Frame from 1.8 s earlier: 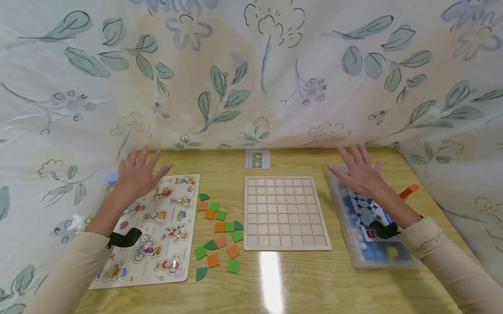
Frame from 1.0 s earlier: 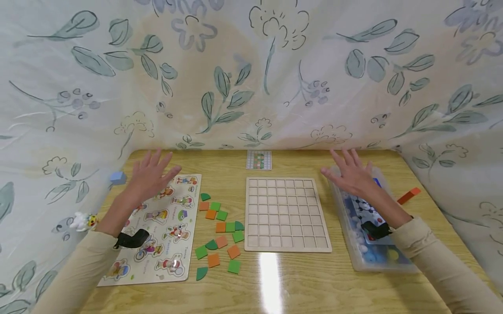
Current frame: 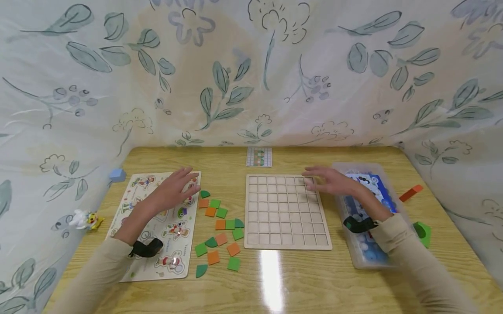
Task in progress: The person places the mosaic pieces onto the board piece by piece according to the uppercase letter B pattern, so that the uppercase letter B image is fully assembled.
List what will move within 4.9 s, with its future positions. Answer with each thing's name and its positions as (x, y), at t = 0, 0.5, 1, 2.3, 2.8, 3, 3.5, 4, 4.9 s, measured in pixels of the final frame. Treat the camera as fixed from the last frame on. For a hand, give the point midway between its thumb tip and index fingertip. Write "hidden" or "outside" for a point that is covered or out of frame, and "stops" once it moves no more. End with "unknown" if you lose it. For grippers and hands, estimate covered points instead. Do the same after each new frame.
orange square mosaic tile: (204, 203) (204, 203) (204, 203) (204, 203) (204, 202) (204, 202) (205, 202) (214, 203) (237, 197)
left hand: (199, 181) (201, 182) (203, 200) (205, 204) (206, 204) (206, 205) (208, 204) (218, 206) (241, 201)
right hand: (307, 181) (301, 187) (300, 190) (305, 188) stops

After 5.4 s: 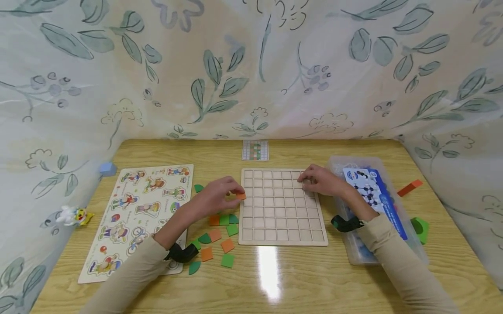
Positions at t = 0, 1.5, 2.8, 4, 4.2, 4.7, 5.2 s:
orange square mosaic tile: (241, 196) (268, 184) stops
left hand: (244, 200) (271, 187) (225, 191) (214, 212) (218, 212) stops

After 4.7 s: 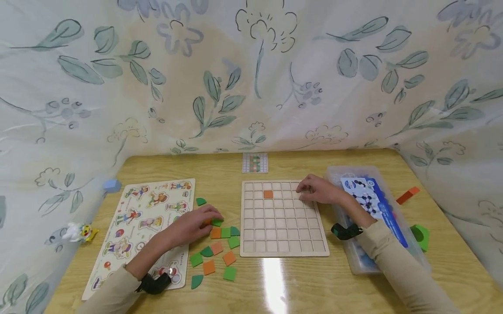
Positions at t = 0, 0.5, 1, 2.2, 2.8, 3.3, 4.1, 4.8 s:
light green square mosaic tile: (217, 222) (217, 222) (218, 221) (218, 223) (220, 221) (228, 217) (230, 217) (262, 201)
left hand: (219, 224) (220, 223) (221, 222) (221, 225) (223, 222) (233, 220) (236, 221) (268, 206)

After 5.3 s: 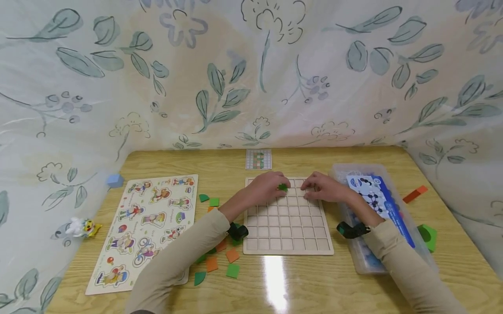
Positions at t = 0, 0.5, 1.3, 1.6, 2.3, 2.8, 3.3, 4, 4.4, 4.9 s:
left hand: (290, 193) (288, 194) (286, 189) (254, 211) (206, 210) (207, 210) (203, 201) stops

